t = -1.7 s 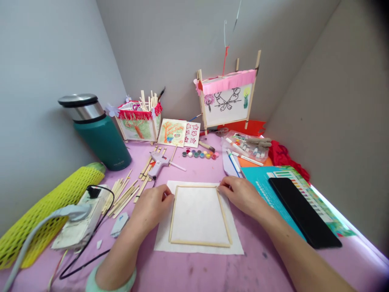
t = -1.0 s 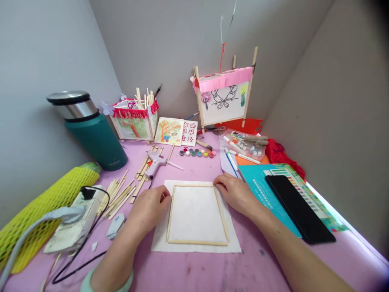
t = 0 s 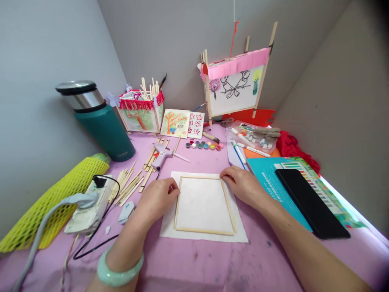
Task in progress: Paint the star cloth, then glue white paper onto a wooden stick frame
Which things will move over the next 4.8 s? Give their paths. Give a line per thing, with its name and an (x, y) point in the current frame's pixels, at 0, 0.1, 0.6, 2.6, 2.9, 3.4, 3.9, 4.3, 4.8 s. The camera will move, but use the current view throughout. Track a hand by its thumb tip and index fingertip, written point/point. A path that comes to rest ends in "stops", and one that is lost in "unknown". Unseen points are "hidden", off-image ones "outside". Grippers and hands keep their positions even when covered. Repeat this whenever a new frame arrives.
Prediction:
lavender hot glue gun: (163, 153) (163, 153) (163, 153) hidden hidden (209, 234) (201, 234) stops
left hand: (177, 189)/(177, 193) (177, 189)/(176, 194) (177, 187)/(176, 193) (177, 252)/(186, 247) (169, 232)/(173, 226) (166, 231)/(172, 230) stops

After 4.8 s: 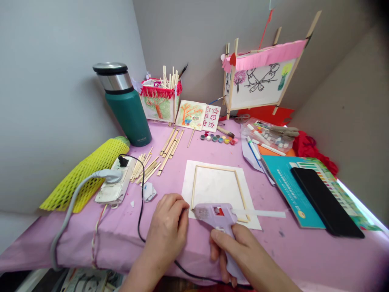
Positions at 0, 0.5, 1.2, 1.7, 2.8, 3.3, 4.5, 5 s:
lavender hot glue gun: (218, 217) (218, 217) (218, 218) (223, 217) (170, 144) (167, 154) stops
left hand: (184, 210)/(191, 210) (184, 210)/(191, 210) (185, 209)/(191, 210) (184, 209)/(190, 210) (177, 159)/(171, 161) (184, 193)/(192, 194) (188, 191)/(194, 194) (191, 192)/(198, 199)
right hand: (211, 232)/(213, 253) (211, 233)/(214, 255) (211, 234)/(214, 255) (215, 233)/(218, 256) (220, 191)/(213, 196) (215, 215)/(212, 216) (214, 211)/(213, 215) (215, 210)/(213, 216)

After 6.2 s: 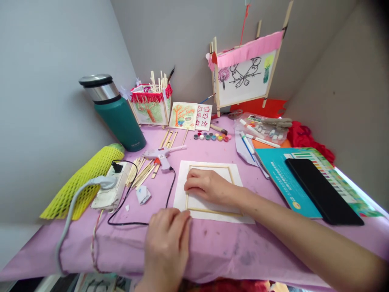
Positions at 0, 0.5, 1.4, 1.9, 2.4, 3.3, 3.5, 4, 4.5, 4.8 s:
left hand: (184, 220)/(189, 212) (199, 225)/(203, 208) (198, 222)/(201, 206) (195, 223)/(200, 207) (196, 222)/(199, 206) (195, 218)/(198, 206) (192, 226)/(196, 214) (194, 224)/(196, 207) stops
right hand: (189, 189)/(186, 193) (188, 194)/(187, 199) (189, 193)/(190, 199) (190, 195)/(193, 199) stops

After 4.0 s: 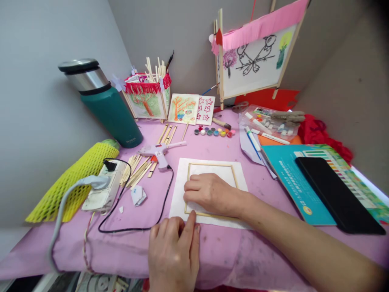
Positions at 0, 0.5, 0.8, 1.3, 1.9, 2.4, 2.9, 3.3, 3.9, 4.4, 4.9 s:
left hand: (192, 229)/(195, 211) (192, 227)/(195, 210) (191, 228)/(195, 211) (183, 228)/(188, 214) (215, 231)/(225, 221) (222, 237)/(228, 231) (226, 247)/(230, 247) (228, 237)/(236, 227) (225, 234)/(232, 225) (227, 234)/(233, 225) (227, 240)/(233, 234)
right hand: (189, 197)/(194, 202) (189, 197)/(194, 203) (189, 198)/(194, 202) (221, 166)/(213, 167) (242, 181)/(247, 188) (236, 182)/(245, 190) (238, 176)/(245, 186) (243, 158)/(235, 158) (238, 163)/(230, 164) stops

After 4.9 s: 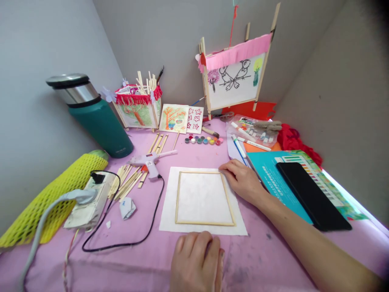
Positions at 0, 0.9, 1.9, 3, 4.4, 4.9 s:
lavender hot glue gun: (149, 162) (149, 162) (149, 159) (190, 210) (271, 199) (247, 178)
left hand: (216, 248)/(222, 241) (214, 247)/(216, 227) (155, 172)/(152, 157) (188, 259)/(203, 252) (211, 176)/(212, 181) (207, 169)/(211, 170)
right hand: (225, 170)/(219, 171) (228, 170)/(221, 169) (229, 172)/(222, 171) (254, 208)/(244, 209) (263, 196)/(245, 206) (241, 174)/(237, 190)

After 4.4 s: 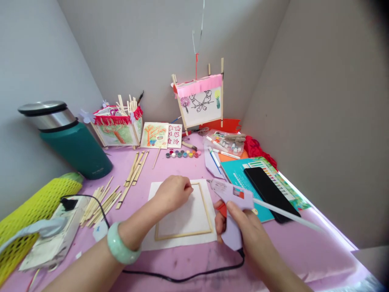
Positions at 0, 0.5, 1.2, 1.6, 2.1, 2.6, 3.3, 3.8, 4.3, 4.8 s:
lavender hot glue gun: (233, 201) (218, 184) (216, 184) (215, 184) (215, 185) (216, 185) (215, 186) (218, 186) (204, 166) (138, 161)
left hand: (189, 187)/(190, 192) (186, 181)/(190, 182) (185, 182)/(188, 185) (184, 183)/(188, 185) (184, 183)/(188, 185) (184, 182)/(188, 185) (184, 183)/(188, 185) (184, 182)/(188, 184) (208, 195)/(205, 198) (143, 169)/(141, 175)
right hand: (225, 199)/(215, 211) (213, 183)/(211, 197) (211, 183)/(210, 199) (210, 184)/(210, 199) (209, 184)/(211, 203) (211, 185)/(210, 200) (210, 185)/(209, 201) (213, 186)/(212, 203) (205, 165)/(185, 175) (211, 196)/(210, 202)

